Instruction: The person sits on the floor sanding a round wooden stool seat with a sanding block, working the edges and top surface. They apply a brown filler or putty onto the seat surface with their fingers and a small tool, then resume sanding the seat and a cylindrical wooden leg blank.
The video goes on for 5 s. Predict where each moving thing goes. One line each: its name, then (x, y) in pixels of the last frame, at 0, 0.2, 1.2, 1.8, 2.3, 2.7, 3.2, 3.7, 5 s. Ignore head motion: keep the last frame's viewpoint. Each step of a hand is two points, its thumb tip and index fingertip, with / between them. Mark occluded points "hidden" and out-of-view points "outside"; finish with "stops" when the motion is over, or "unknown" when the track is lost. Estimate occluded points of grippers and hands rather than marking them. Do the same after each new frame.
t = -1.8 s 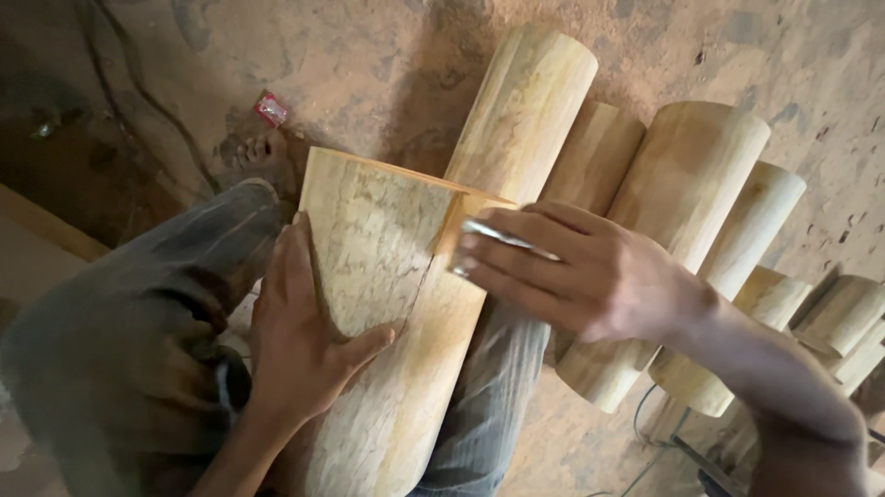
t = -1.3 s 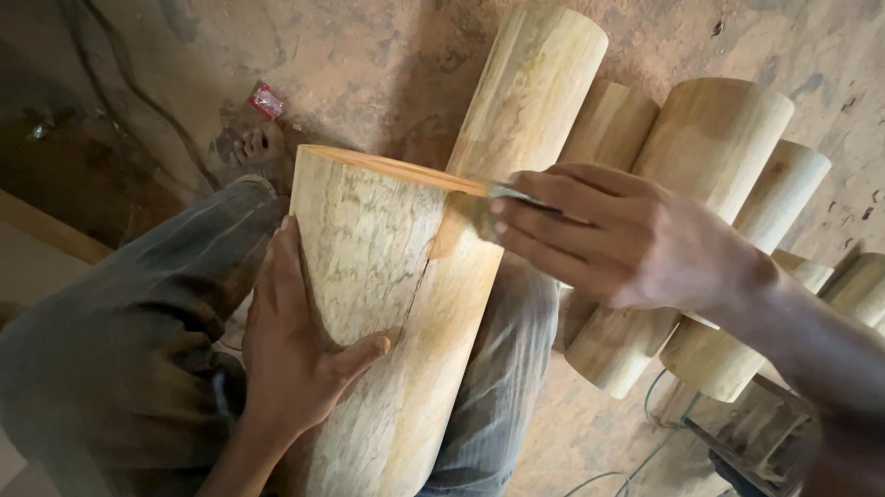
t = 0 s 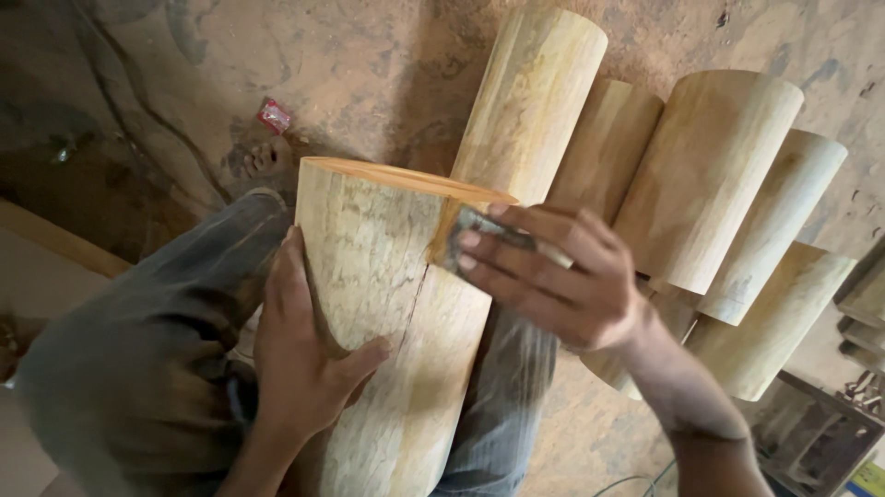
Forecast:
small dark putty scraper: (460, 235) (459, 232) (394, 304) (422, 355) (460, 283) (456, 246) (486, 259) (454, 214) (431, 295)
left hand: (393, 344)/(292, 236) (395, 344)/(289, 236) (396, 335)/(291, 234) (350, 312)/(294, 229) (356, 307)/(302, 234) (361, 302)/(302, 227) (361, 300)/(300, 223) (348, 302)/(295, 225) (356, 297)/(299, 223)
right hand: (471, 272)/(467, 260) (465, 248)/(457, 242) (408, 303)/(402, 277) (431, 355)/(419, 339) (476, 305)/(458, 278) (468, 237)/(467, 228) (485, 273)/(477, 259) (464, 228)/(464, 216) (453, 323)/(435, 301)

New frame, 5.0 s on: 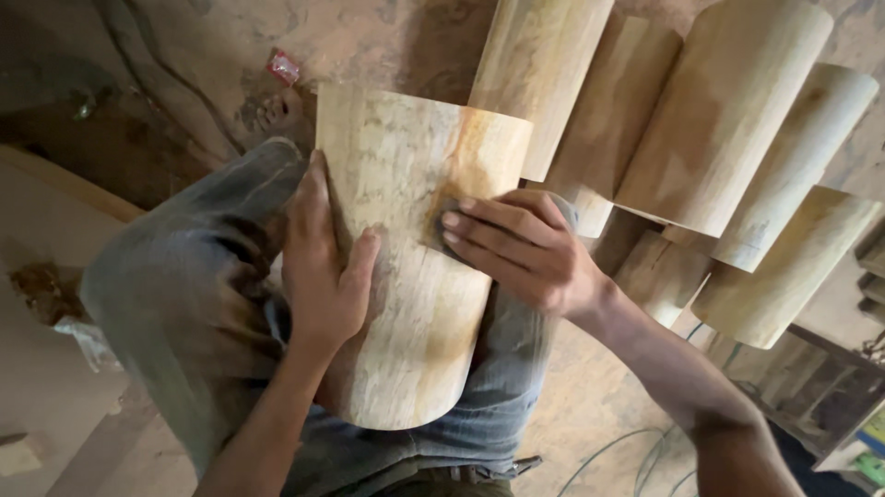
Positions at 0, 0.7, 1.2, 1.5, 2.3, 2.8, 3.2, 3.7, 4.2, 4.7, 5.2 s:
small dark putty scraper: (447, 225) (416, 297) (402, 276) (472, 196) (448, 254) (445, 244) (446, 295) (425, 340) (447, 332) (538, 241) (521, 227)
short cracked wooden cylinder: (409, 258) (409, 256) (407, 250) (409, 249) (417, 242) (423, 236) (424, 235) (423, 234) (423, 229) (416, 217) (401, 234)
left hand: (374, 231)/(316, 159) (381, 229)/(316, 157) (376, 223)/(314, 153) (374, 218)/(313, 150) (387, 214)/(320, 146) (398, 209)/(326, 141) (403, 205)/(330, 139) (404, 206)/(330, 146) (364, 187)/(318, 127) (327, 140)/(369, 119) (338, 189)/(329, 129)
right hand: (468, 252)/(450, 229) (437, 290)/(423, 283) (438, 265)/(415, 262) (489, 212)/(468, 198) (474, 281)/(458, 263) (457, 235)/(452, 234) (453, 294)/(441, 280) (458, 316)/(425, 320) (472, 323)/(450, 322) (552, 252)/(547, 227) (540, 233)/(525, 212)

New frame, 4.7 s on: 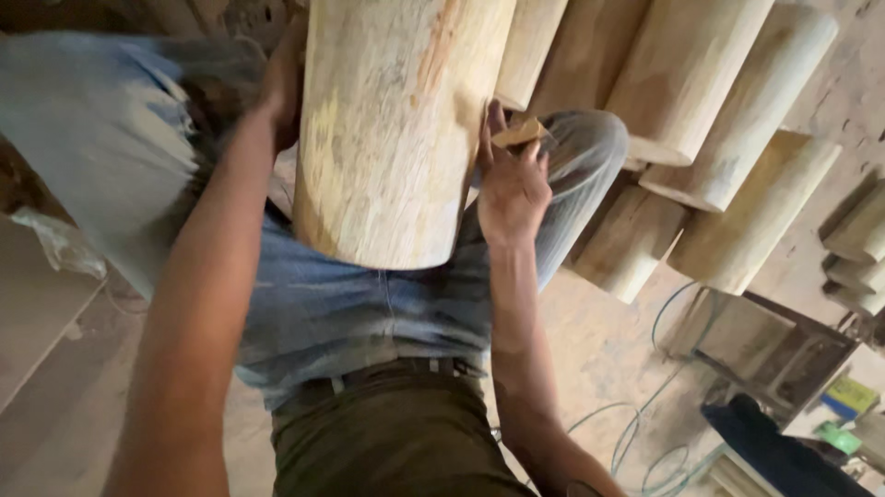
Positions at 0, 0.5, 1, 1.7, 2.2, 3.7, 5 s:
small dark putty scraper: (519, 135) (502, 118) (504, 191) (494, 163) (531, 170) (663, 114) (621, 249)
short cracked wooden cylinder: (398, 104) (383, 113) (398, 100) (389, 82) (431, 81) (493, 62) (606, 268)
left hand: outside/(353, 6) (320, 38)/outside (307, 1)/(354, 11) (284, 11)/(289, 2) outside/(385, 19) outside (570, 138)/(582, 182)
right hand: (532, 146)/(527, 121) (521, 124)/(507, 101) (515, 196)/(504, 186) (516, 156)/(499, 135) (549, 157)/(537, 151) (681, 132)/(663, 122) (631, 247)/(628, 237)

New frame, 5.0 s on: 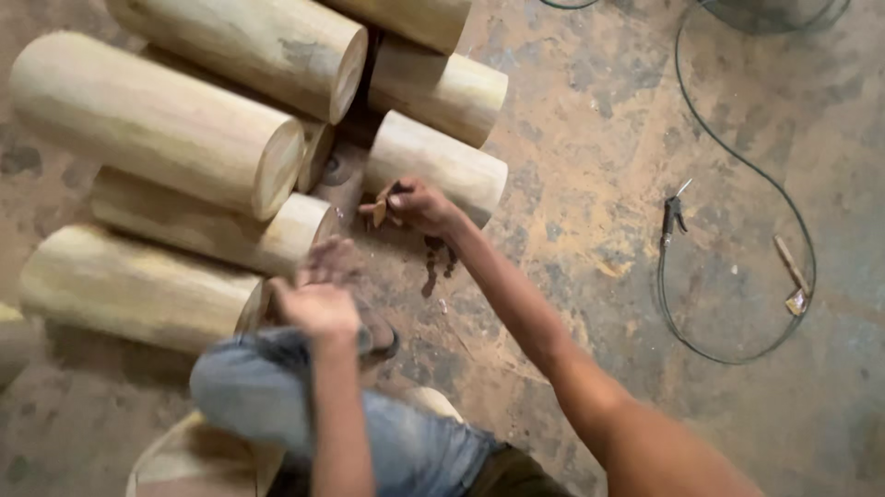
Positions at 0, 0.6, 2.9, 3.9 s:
small dark putty scraper: (386, 206) (530, 214) (286, 468) (190, 368)
left hand: (261, 275)/(319, 240) outside/(115, 493) unknown
right hand: (381, 196)/(371, 196) (545, 222)/(527, 212) (302, 468)/(284, 463) (197, 366)/(189, 366)

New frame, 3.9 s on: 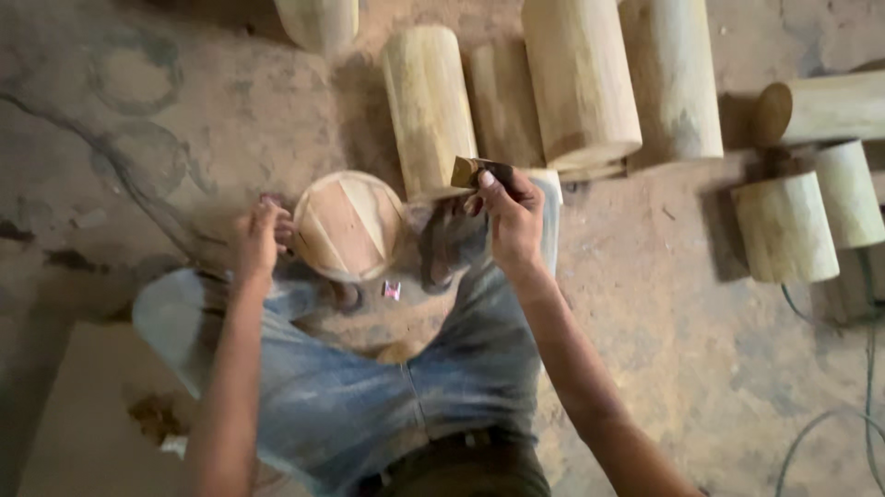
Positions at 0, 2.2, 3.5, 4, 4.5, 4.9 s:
small dark putty scraper: (477, 174) outside (490, 124) (461, 170) (521, 224) (450, 259)
wooden cylinder with polygonal end inset: hidden outside (342, 254) (341, 244) (339, 240) (304, 239)
left hand: (276, 196)/(291, 209) outside (250, 246)/(283, 233) (258, 224)/(289, 206) (300, 226)/(238, 175) (278, 241)/(241, 165)
right hand: (485, 178)/(475, 172) outside (505, 160)/(452, 143) (483, 178)/(458, 220) (548, 231)/(525, 224) (469, 271)/(456, 260)

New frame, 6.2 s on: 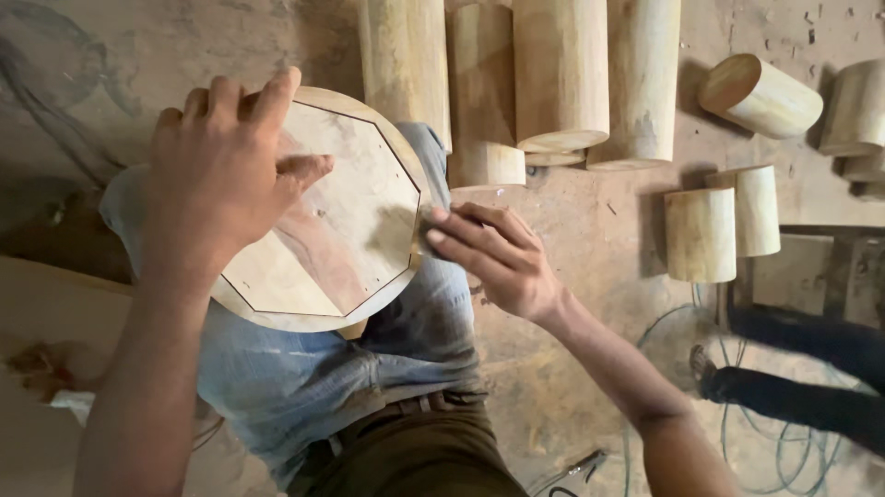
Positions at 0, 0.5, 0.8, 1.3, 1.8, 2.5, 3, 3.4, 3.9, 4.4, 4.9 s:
small dark putty scraper: (427, 229) (441, 253) (417, 231) (429, 273) (440, 254) (425, 302) (424, 323) (413, 289) (401, 281) (386, 325) (440, 252)
left hand: (326, 170)/(285, 74) (332, 168)/(289, 72) (331, 169)/(286, 73) (328, 164)/(279, 71) (329, 160)/(283, 70) (325, 157)/(280, 71) (331, 152)/(284, 62) (334, 152)/(286, 76) (329, 146)/(281, 70) (334, 145)/(287, 121) (326, 156)/(276, 137)
right hand: (456, 256)/(442, 231) (466, 258)/(451, 244) (440, 236)/(425, 226) (464, 281)/(446, 271) (452, 263)/(449, 252) (448, 312)/(436, 302) (435, 325)/(425, 324) (431, 307)/(414, 294) (401, 294)/(398, 290) (419, 337)/(406, 332) (472, 253)/(452, 262)

